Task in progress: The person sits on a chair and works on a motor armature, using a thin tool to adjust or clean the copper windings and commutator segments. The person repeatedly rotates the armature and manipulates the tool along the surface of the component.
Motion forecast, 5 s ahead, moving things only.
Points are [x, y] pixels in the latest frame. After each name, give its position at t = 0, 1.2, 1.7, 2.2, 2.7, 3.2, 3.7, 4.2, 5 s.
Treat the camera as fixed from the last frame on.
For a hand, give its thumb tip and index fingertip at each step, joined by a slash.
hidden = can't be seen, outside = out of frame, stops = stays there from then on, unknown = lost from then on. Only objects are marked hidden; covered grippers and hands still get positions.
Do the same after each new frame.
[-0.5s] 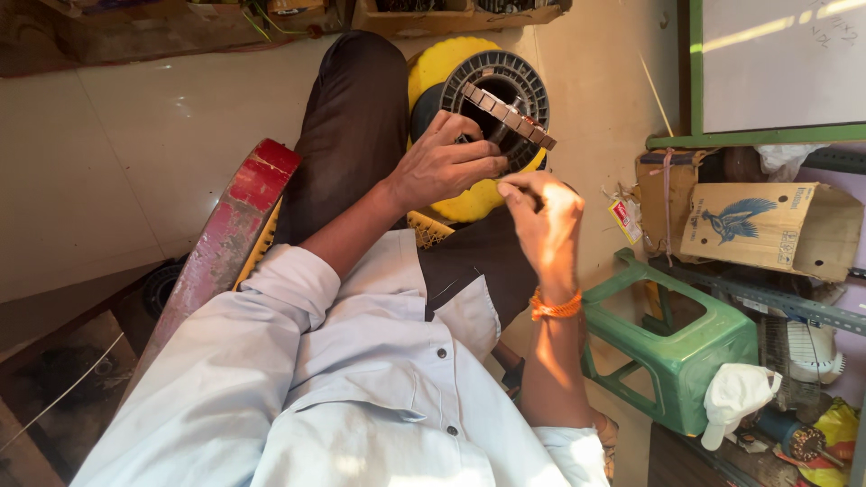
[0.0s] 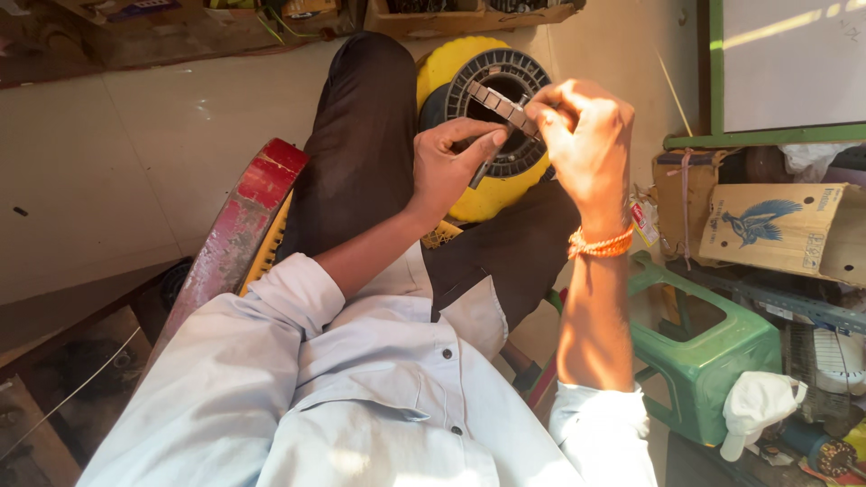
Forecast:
segmented metal motor armature with shaft: [505, 111] [515, 125] [518, 124] [518, 119] [510, 113] [515, 115] [505, 106] stops
left hand: [499, 136]/[501, 131] [528, 147]/[547, 108] [529, 150]/[551, 113] [496, 164]/[523, 152] [495, 142]/[485, 138] [504, 132]/[492, 135] [498, 118]/[484, 112] [507, 124]/[524, 95] [504, 133]/[525, 99]
right hand: [539, 109]/[539, 104] [558, 144]/[559, 140] [544, 160]/[552, 157] [512, 168]/[516, 164] [549, 152]/[555, 149] [563, 74]/[571, 75] [543, 83]/[550, 83] [550, 91]/[558, 91] [548, 138]/[548, 129]

